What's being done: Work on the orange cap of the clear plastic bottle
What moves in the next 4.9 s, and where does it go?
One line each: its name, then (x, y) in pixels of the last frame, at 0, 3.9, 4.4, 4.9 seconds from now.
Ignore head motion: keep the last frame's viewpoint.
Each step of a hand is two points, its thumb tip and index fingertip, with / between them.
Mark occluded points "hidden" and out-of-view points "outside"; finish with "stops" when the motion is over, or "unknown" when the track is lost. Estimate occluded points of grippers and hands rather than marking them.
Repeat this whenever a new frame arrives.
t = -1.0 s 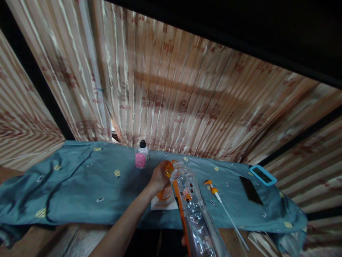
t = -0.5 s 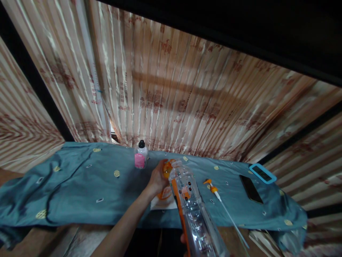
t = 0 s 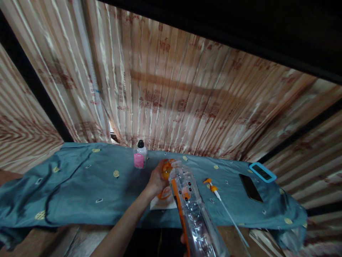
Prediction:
left hand: (173, 180)/(170, 162) (172, 169)/(174, 163) stops

